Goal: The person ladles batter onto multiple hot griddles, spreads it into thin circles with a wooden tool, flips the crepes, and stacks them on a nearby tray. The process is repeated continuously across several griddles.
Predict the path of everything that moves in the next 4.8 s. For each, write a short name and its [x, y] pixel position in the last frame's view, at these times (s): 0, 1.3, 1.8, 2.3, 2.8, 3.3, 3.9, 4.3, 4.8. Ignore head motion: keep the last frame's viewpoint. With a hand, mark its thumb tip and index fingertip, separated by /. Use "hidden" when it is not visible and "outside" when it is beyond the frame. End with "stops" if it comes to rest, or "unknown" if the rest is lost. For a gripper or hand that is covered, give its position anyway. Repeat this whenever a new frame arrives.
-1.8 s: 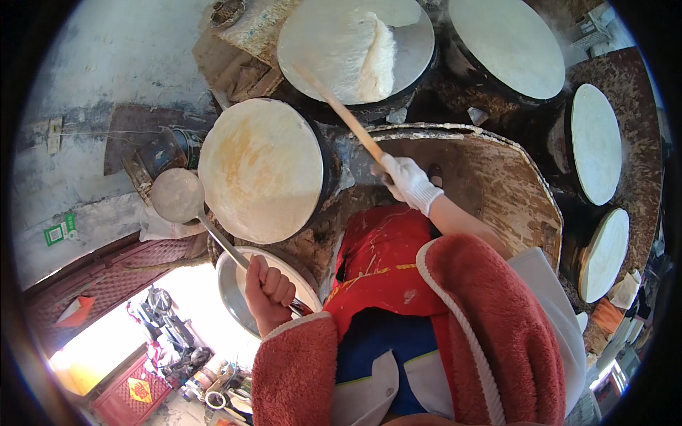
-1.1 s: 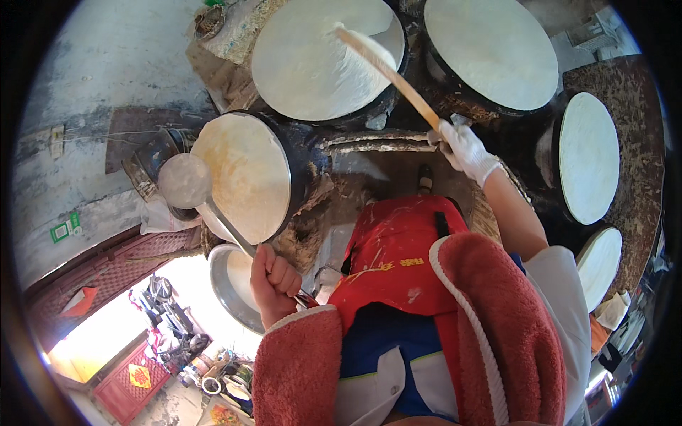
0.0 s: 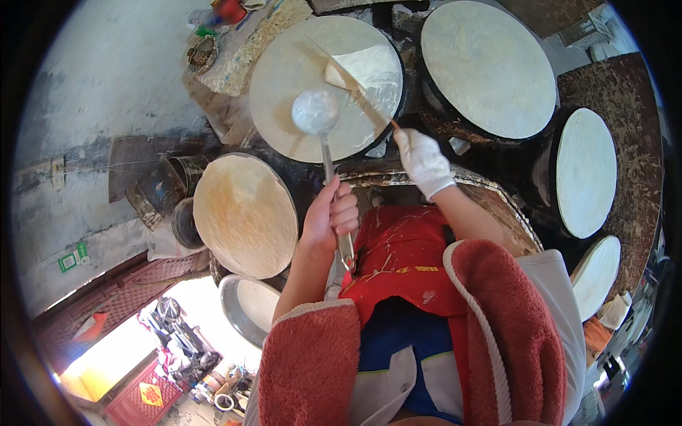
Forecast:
metal ladle: [323, 138] [273, 161] [230, 291] [267, 350] [206, 361] [335, 289] [501, 355] [502, 352] [503, 347]
long wooden spreader: [356, 89] [364, 108] [323, 154] [274, 284] [202, 106] [611, 307] outside outside [401, 394]
golden-browned crepe: [245, 215] [245, 215] [245, 215] [245, 215] [230, 159] [541, 266] [490, 417] [447, 394] [447, 402]
left hand: [334, 176]/[332, 197] [287, 206]/[291, 224] [256, 324]/[264, 336] [291, 370]/[296, 378] [247, 385]/[258, 390] [318, 316]/[315, 331] [476, 360]/[467, 371] unknown
right hand: [399, 133]/[404, 140] [418, 150]/[422, 147] [385, 192]/[386, 176] [295, 246]/[285, 241] [228, 146]/[252, 138] [580, 310]/[577, 298] outside [412, 413]/[410, 412] outside/[428, 419]

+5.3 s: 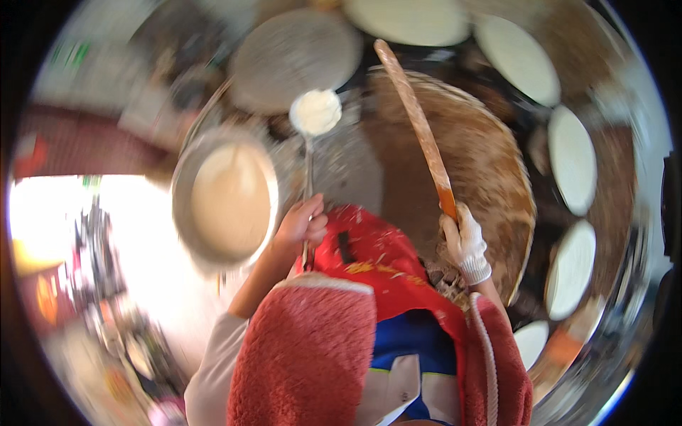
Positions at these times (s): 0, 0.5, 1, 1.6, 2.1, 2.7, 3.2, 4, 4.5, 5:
metal ladle: [309, 141] [263, 218] [204, 206] [137, 238] [241, 209] [302, 21] [236, 24] [151, 87] [154, 126] [163, 139]
long wooden spreader: [419, 126] [270, 194] [233, 195] [192, 200] [297, 117] [350, 36] [342, 46] [323, 38] [327, 26] [307, 23]
left hand: [316, 195]/[312, 215] [281, 234]/[277, 241] [214, 217]/[217, 233] [168, 268]/[176, 287] [255, 242]/[255, 257] [317, 43]/[308, 54] [262, 67]/[266, 74] [181, 119]/[181, 130] [185, 152]/[191, 165] [199, 157]/[208, 169]
right hand: [444, 218]/[446, 205] [320, 213]/[320, 207] [293, 203]/[299, 206] [275, 175]/[249, 165] [371, 162]/[364, 147] [377, 89]/[374, 85] [354, 88]/[353, 85] [338, 75]/[342, 73] [349, 51]/[352, 51] [340, 42]/[342, 43]

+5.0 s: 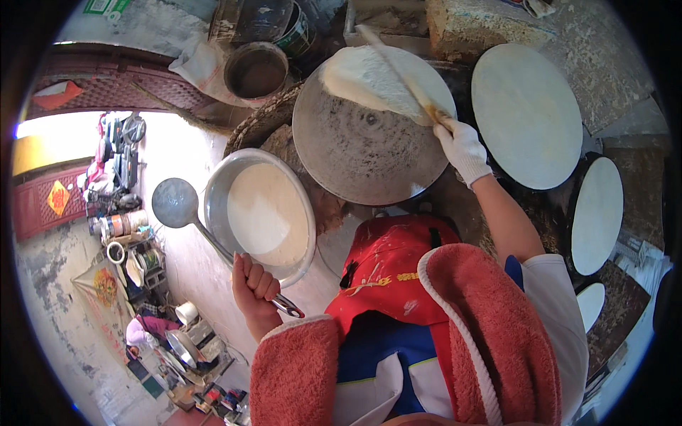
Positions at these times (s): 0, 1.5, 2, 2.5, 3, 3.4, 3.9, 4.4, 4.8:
metal ladle: [196, 223] [232, 279] [211, 260] [192, 282] [190, 277] [201, 267] [221, 266] [239, 264] [250, 267]
long wooden spreader: [403, 78] [339, 123] [377, 193] [373, 174] [380, 157] [363, 184] [374, 208] [414, 198] [435, 107]
left hand: [234, 253]/[242, 275] [275, 304]/[286, 320] [245, 291]/[251, 309] [222, 306]/[226, 322] [219, 300]/[222, 316] [230, 294]/[233, 313] [252, 297]/[255, 317] [272, 298]/[276, 319] [287, 305]/[293, 326]
right hand: [432, 130]/[435, 123] [404, 128]/[397, 119] [412, 254]/[413, 253] [367, 226]/[361, 230] [382, 210]/[373, 218] [380, 240]/[370, 246] [408, 260]/[404, 264] [453, 239]/[444, 251] [458, 162]/[451, 173]

